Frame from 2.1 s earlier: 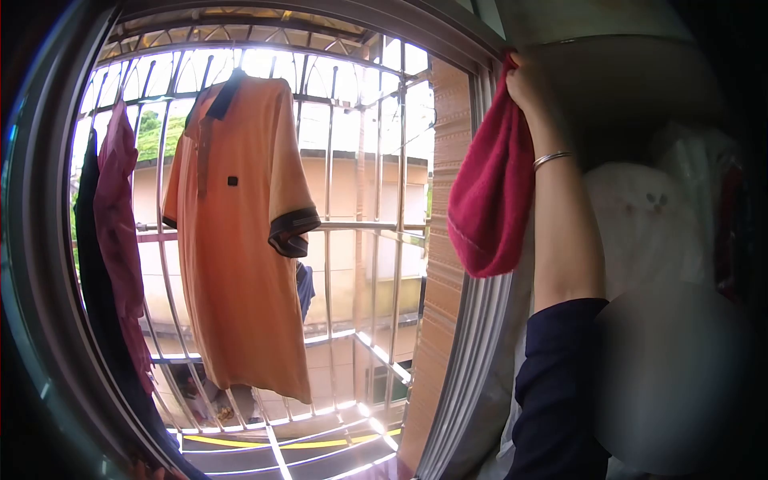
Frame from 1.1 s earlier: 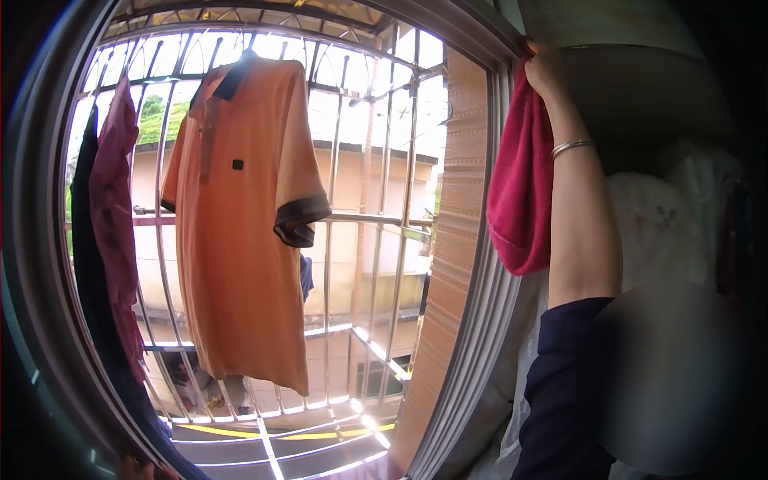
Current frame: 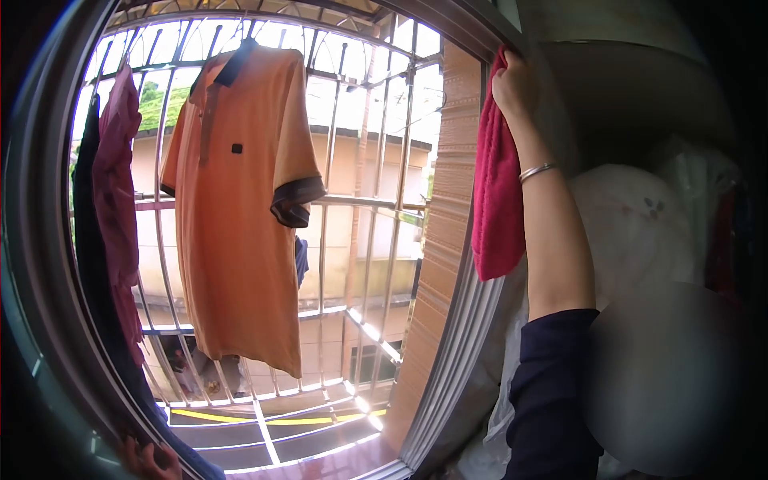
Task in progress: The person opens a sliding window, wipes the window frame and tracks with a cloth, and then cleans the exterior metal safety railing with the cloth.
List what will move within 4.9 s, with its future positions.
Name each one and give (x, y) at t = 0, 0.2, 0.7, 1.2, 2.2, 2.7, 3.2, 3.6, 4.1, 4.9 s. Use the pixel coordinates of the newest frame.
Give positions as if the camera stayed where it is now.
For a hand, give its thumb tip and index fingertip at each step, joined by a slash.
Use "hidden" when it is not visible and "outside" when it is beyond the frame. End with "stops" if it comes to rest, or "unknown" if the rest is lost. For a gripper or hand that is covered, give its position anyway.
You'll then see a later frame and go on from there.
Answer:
pink-red cleaning cloth: (498, 180) (479, 170) (476, 171) (456, 164) (465, 165) (459, 165) (395, 144) (229, 137) (132, 139) (213, 116)
right hand: (501, 67)/(506, 54) (493, 64)/(493, 53) (491, 56)/(498, 44) (485, 55)/(500, 37) (477, 49)/(493, 30) (486, 56)/(503, 45) outside outside outside outside

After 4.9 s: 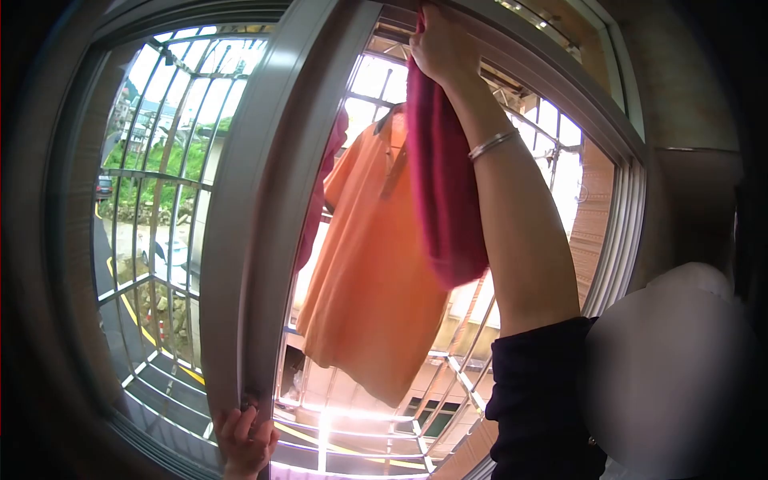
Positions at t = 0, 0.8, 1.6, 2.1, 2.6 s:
pink-red cleaning cloth: (444, 174) (380, 154) (432, 175) (554, 225) (560, 218)
right hand: (420, 28)/(430, 15) (411, 19)/outside (460, 42)/(460, 11) (574, 124)/(580, 91) (550, 130)/(556, 107)

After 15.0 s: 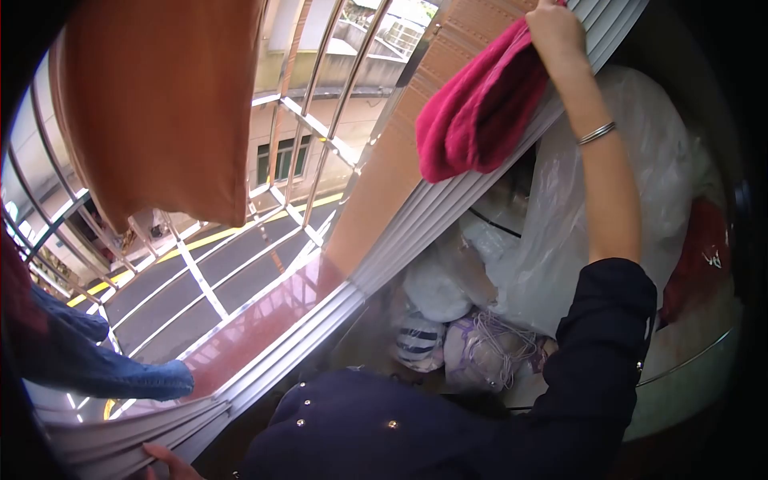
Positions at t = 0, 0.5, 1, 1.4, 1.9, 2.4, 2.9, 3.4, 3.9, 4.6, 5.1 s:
pink-red cleaning cloth: (482, 110) (371, 249) (332, 287) (327, 286) (324, 300) (323, 299) (320, 300) (321, 300) (319, 298) (317, 300) (318, 291)
left hand: (150, 444)/(153, 467) (146, 448)/(152, 474) (142, 441)/(154, 468) (138, 438)/(148, 465) (140, 437)/(148, 465) stops
right hand: (547, 22)/(549, 16) (399, 211)/(406, 202) (351, 303)/(351, 300) (318, 306)/(320, 294) (348, 288)/(347, 283) (334, 310)/(337, 294) (336, 314)/(334, 297) (339, 308)/(338, 292) (337, 301)/(338, 285) (332, 308)/(331, 295) (323, 287)/(331, 279)

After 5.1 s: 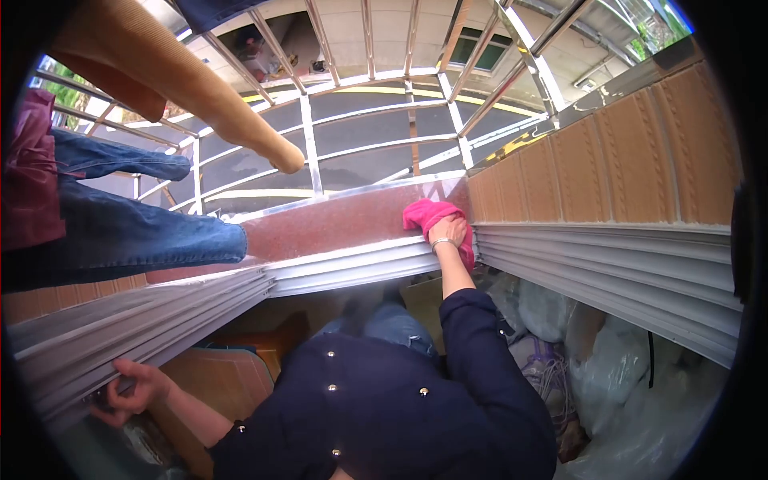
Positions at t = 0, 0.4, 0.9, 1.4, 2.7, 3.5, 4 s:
pink-red cleaning cloth: (434, 218) (427, 196) (435, 186) (437, 195) (334, 256) (326, 265) (323, 264)
right hand: (442, 219)/(457, 214) (425, 196)/(435, 180) (439, 187)/(452, 173) (440, 209)/(457, 206) (332, 286)/(319, 281) (298, 299)/(289, 287) (294, 297)/(289, 289)

